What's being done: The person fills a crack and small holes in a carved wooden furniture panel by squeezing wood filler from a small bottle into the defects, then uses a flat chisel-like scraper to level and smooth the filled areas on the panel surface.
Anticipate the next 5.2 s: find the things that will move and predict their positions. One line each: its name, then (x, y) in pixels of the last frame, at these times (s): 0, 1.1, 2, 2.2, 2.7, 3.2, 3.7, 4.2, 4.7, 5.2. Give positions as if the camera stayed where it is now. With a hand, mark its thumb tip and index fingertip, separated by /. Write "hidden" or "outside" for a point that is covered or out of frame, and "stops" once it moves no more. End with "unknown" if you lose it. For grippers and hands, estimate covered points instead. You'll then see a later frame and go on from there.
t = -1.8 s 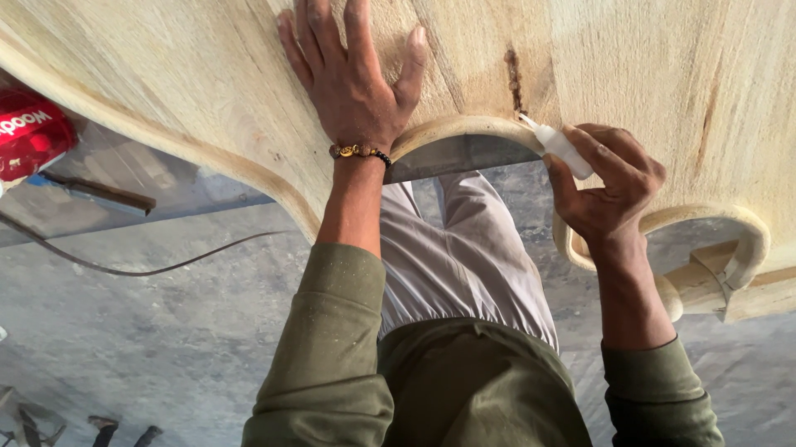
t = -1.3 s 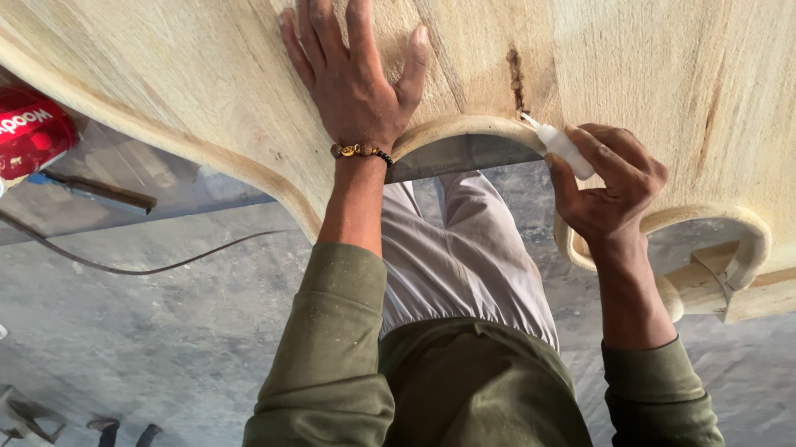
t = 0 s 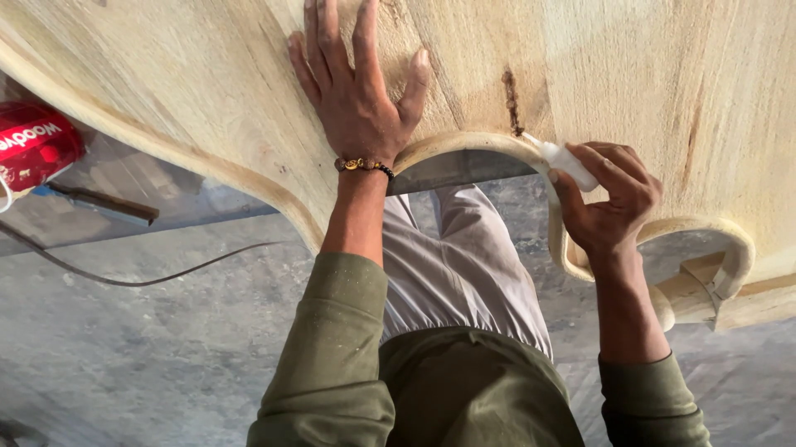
small white squeeze bottle: (565, 163) (556, 163) (556, 168) (580, 185) (270, 332) outside outside stops
left hand: (420, 49)/outside (420, 50)/outside (424, 53)/(371, 1) (426, 56)/(372, 2) (361, 299)/(352, 237) (80, 182)/(52, 167) (119, 150)/(87, 137) (93, 161)/(100, 163) outside (536, 188)/(532, 175)
right hand: (554, 168)/(570, 149) (551, 164)/(564, 150) (552, 170)/(568, 153) (571, 190)/(591, 167) (373, 277)/(374, 247) (331, 274)/(341, 222) (417, 280)/(444, 249) (407, 294)/(428, 265) (449, 335)/(468, 328) (579, 279)/(631, 277)

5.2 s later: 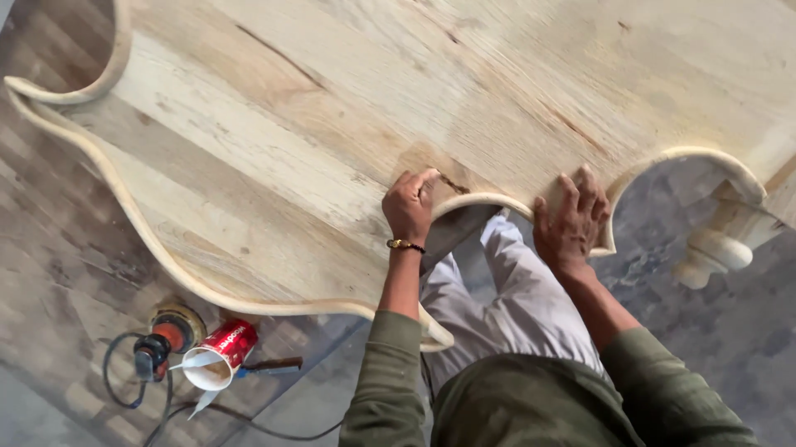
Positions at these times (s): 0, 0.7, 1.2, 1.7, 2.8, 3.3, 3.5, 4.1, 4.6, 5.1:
left hand: (433, 174)/(431, 171) (459, 176)/(456, 176) (431, 158)/(429, 157) (455, 181)/(451, 172) (492, 203)/(463, 170) (479, 218)/(451, 172) (464, 229)/(453, 171) (444, 240)/(466, 173) (469, 215)/(483, 145) (437, 228)/(424, 158)
right hand: (539, 201)/(563, 176) (529, 194)/(553, 164) (530, 194)/(552, 163) (532, 195)/(553, 163) (535, 196)/(557, 163) (539, 199)/(558, 165) (539, 202)/(558, 170) stops

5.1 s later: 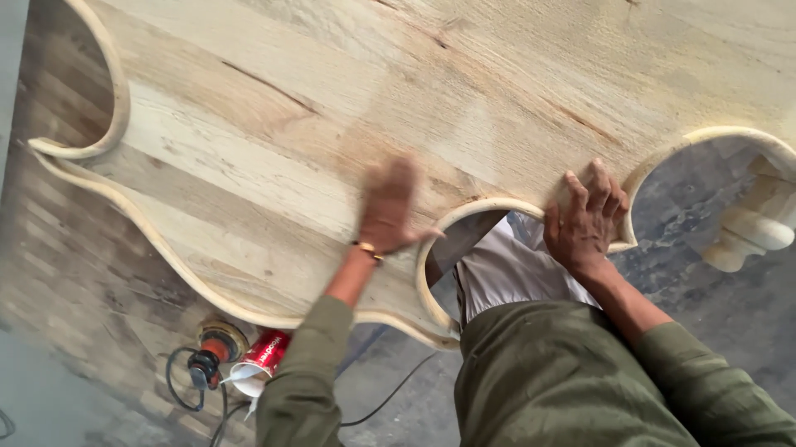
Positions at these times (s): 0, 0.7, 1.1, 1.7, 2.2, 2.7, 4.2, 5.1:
left hand: (444, 242)/(424, 171) (474, 249)/(479, 245) (423, 312)/(436, 320) (450, 356)/(452, 352) (391, 343)/(389, 341) (357, 446)/(325, 442) outside/(327, 435) outside
right hand: (552, 207)/(570, 175) (547, 208)/(563, 176) (498, 234)/(487, 198) (439, 222)/(392, 183) (378, 322)/(355, 285) outside outside/(336, 433) outside

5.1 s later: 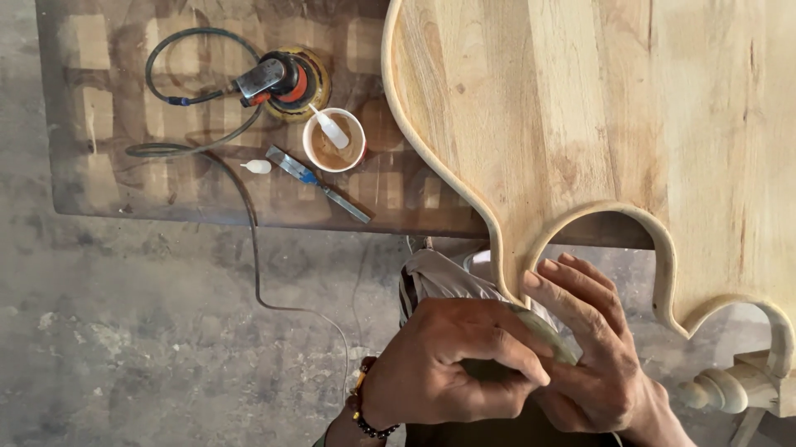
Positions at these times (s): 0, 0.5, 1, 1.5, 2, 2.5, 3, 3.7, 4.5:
left hand: (532, 391)/(534, 379) (514, 380)/(516, 368) (514, 384)/(513, 371) (516, 388)/(506, 375) (519, 381)/(520, 368) (524, 379)/(518, 368) (528, 380)/(529, 361) (521, 342)/(522, 329) (535, 323)/(532, 318)
right hand: (531, 365)/(525, 349) (515, 362)/(508, 340) (514, 360)/(508, 342) (521, 357)/(513, 344) (519, 356)/(519, 338) (521, 356)/(521, 336) (523, 356)/(525, 341) (525, 340)/(513, 318) (537, 334)/(524, 305)

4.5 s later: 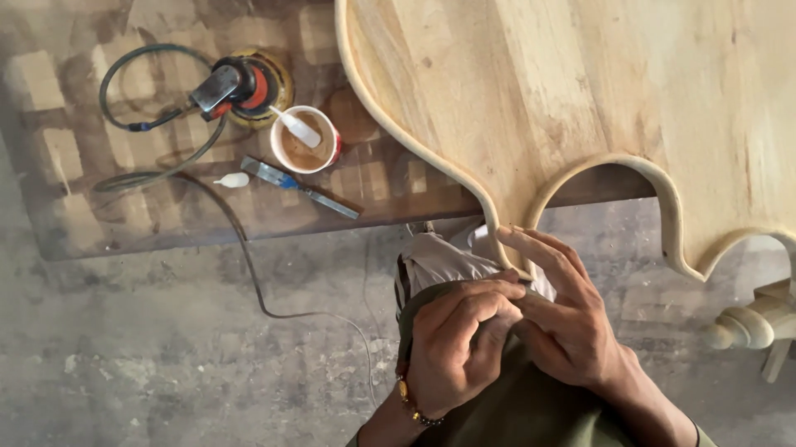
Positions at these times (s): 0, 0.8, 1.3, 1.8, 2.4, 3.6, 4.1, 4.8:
flat metal chisel with blue band: (300, 187) (300, 187) (298, 193) (396, 262) (750, 300) (679, 174) (680, 168) (729, 113)
left hand: (512, 309)/(508, 304) (516, 331)/(507, 286) (354, 208)/(353, 220) (399, 269)/(400, 288) (665, 360)/(636, 359) (552, 119)/(545, 81) (548, 123)/(544, 82) (547, 128)/(543, 87)
right hand: (518, 317)/(501, 290) (485, 312)/(474, 286) (492, 303)/(480, 272) (516, 331)/(515, 285) (652, 310)/(657, 270) (641, 216)/(621, 188) (643, 208)/(620, 183) (650, 161)/(640, 145)

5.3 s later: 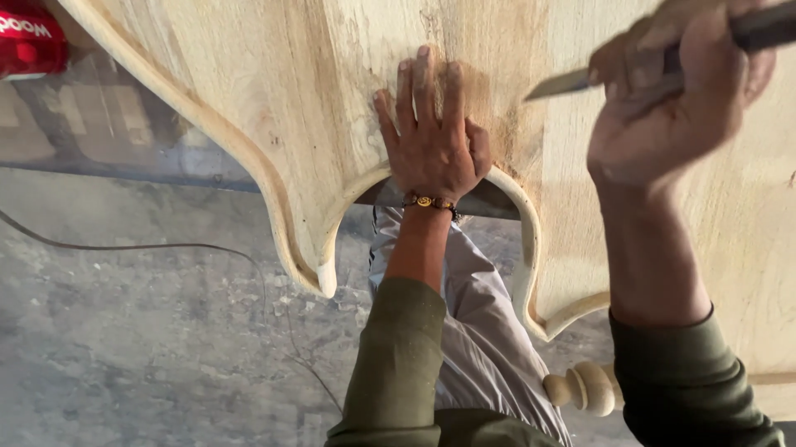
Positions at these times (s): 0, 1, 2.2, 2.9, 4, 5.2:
flat metal chisel with blue band: (672, 58) (518, 251) (563, 214) (555, 215) (615, 289) (566, 253)
left hand: (464, 121)/(452, 56) (467, 131)/(459, 68) (468, 135)/(464, 74) (462, 135)/(458, 74) (457, 146)/(455, 84) (454, 125)/(453, 72)
right hand: (704, 40)/(664, 52) (520, 242)/(514, 268) (568, 190)/(552, 223) (550, 194)/(545, 227) (616, 274)/(612, 306) (565, 297)/(568, 273)

